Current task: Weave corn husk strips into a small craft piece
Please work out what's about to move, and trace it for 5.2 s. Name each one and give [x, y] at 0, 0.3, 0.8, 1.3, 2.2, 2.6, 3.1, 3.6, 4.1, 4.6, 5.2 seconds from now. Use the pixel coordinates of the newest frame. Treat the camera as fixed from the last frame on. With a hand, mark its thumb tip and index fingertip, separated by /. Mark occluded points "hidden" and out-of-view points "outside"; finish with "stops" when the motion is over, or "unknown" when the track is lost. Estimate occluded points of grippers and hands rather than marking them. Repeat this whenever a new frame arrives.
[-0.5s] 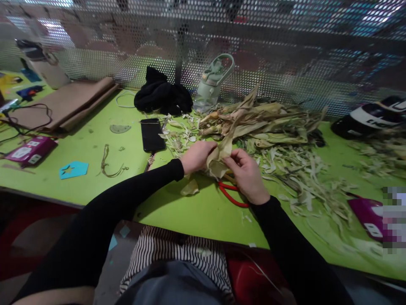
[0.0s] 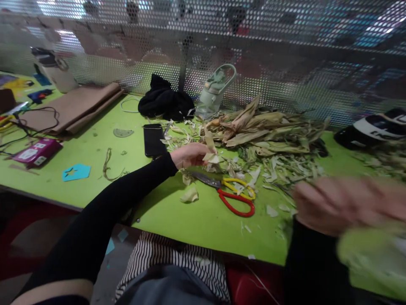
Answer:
bundle of corn husk strips: [211, 152] [228, 182] [233, 176] [230, 173] [227, 174] [227, 175] [229, 181] [230, 185] [227, 186] [224, 180] [217, 183]
left hand: [213, 152]/[213, 156] [224, 169]/[225, 172] [225, 175]/[225, 178] [231, 171]/[227, 174] [224, 178]/[223, 180] [223, 178]/[223, 180] [226, 186]/[221, 187] [228, 194]/[223, 194] [235, 179]/[238, 184] [242, 170]/[239, 184] [243, 168]/[232, 182]
right hand: [308, 177]/[286, 187] [225, 178]/[224, 180] [229, 165]/[232, 166] [226, 166]/[232, 166] [236, 162]/[242, 162] [232, 167]/[237, 164] [234, 165]/[231, 157] [233, 163]/[237, 151] [232, 164]/[239, 166] [237, 163]/[243, 163] [240, 168]/[241, 167]

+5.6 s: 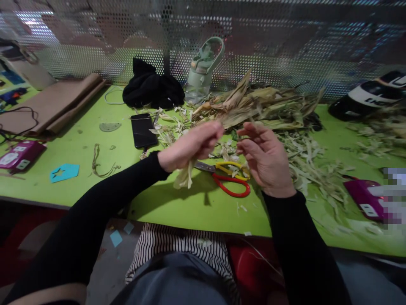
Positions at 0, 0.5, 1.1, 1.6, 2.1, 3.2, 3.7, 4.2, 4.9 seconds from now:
bundle of corn husk strips: [198, 154] [179, 110] [176, 110] [176, 111] [178, 112] [176, 111] [178, 113] [180, 112] [140, 71]
left hand: [221, 125]/[216, 138] [184, 79]/[184, 94] [181, 77]/[180, 91] [182, 82]/[183, 94] [183, 84]/[185, 96] [186, 77]/[184, 93] [189, 80]/[186, 96] [190, 82]/[188, 97] [134, 29]/[140, 47]
right hand: [239, 140]/[242, 129] [225, 152]/[223, 151] [251, 139]/[247, 139] [280, 151]/[281, 155] [266, 149]/[263, 151] [233, 149]/[234, 153] [249, 137]/[252, 148] [241, 141]/[240, 140] [251, 132]/[255, 134]

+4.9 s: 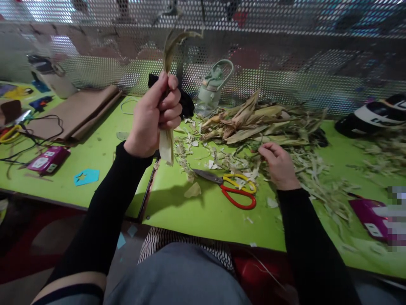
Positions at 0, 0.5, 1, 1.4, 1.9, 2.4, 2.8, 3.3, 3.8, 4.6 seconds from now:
bundle of corn husk strips: [167, 102] [173, 107] [172, 106] [176, 108] [183, 113] [197, 152] [193, 149] [179, 134] [188, 138] [180, 137]
tangle of thin green string: hidden hidden hidden hidden [263, 73] [240, 141] [230, 150] [253, 151] [241, 152] [251, 151]
left hand: [165, 71]/[171, 87] [173, 75]/[178, 93] [175, 75]/[178, 93] [181, 77]/[182, 94] [189, 86]/[190, 103] [210, 128]/[211, 138] [207, 131]/[206, 139] [184, 113]/[184, 119] [199, 115]/[199, 124] [190, 115]/[192, 124]
right hand: [258, 148]/[261, 151] [291, 147]/[289, 151] [237, 139]/[240, 140] [222, 119]/[224, 118] [267, 54]/[271, 60] [242, 124]/[247, 129] [245, 146]/[251, 139] [284, 141]/[295, 141] [243, 145]/[245, 139] [259, 138]/[255, 143]

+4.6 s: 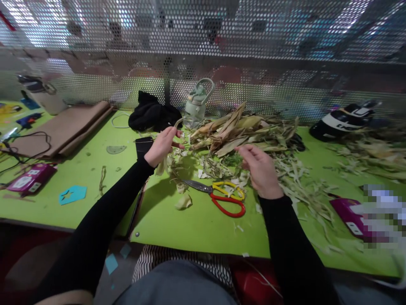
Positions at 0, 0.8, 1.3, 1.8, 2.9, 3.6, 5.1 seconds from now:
bundle of corn husk strips: [167, 148] [187, 176] [187, 176] [188, 179] [199, 191] [192, 177] [194, 180]
left hand: [175, 127]/[178, 136] [204, 152]/[206, 163] [201, 149]/[204, 159] [206, 154]/[207, 165] [218, 187]/[213, 200] [211, 161]/[206, 168] [212, 162]/[214, 170]
right hand: [238, 146]/[236, 151] [211, 170]/[210, 174] [208, 176]/[211, 183] [209, 172]/[210, 182] [260, 141]/[255, 148] [217, 160]/[211, 165] [230, 155]/[232, 163]

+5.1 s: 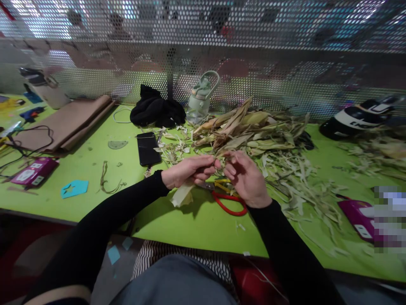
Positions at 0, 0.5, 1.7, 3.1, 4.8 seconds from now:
bundle of corn husk strips: [197, 177] [208, 184] [208, 180] [202, 175] [198, 173]
left hand: [216, 159]/[217, 168] [225, 180]/[228, 193] [222, 175]/[219, 184] [217, 164]/[221, 174] [217, 161]/[217, 173]
right hand: [235, 152]/[236, 161] [231, 155]/[235, 168] [233, 154]/[228, 161] [251, 174]/[250, 184] [219, 161]/[219, 170]

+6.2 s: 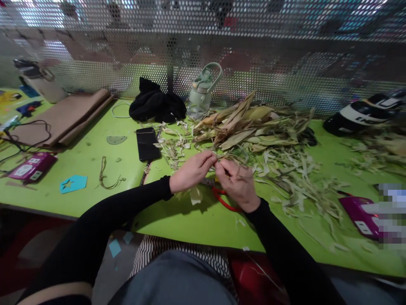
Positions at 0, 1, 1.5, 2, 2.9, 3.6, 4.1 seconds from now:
bundle of corn husk strips: [204, 172] [201, 169] [202, 167] [206, 166] [213, 171] stops
left hand: [217, 156]/[212, 165] [213, 155]/[215, 157] [211, 148]/[214, 149] [211, 147]/[214, 149] [223, 163]/[223, 168] [220, 152]/[222, 158] [215, 166]/[214, 167]
right hand: [217, 164]/[225, 177] [277, 258]/[240, 251] [219, 156]/[218, 157] [228, 175]/[226, 178] [260, 140]/[257, 139] [228, 159]/[227, 158] [222, 166]/[226, 169]

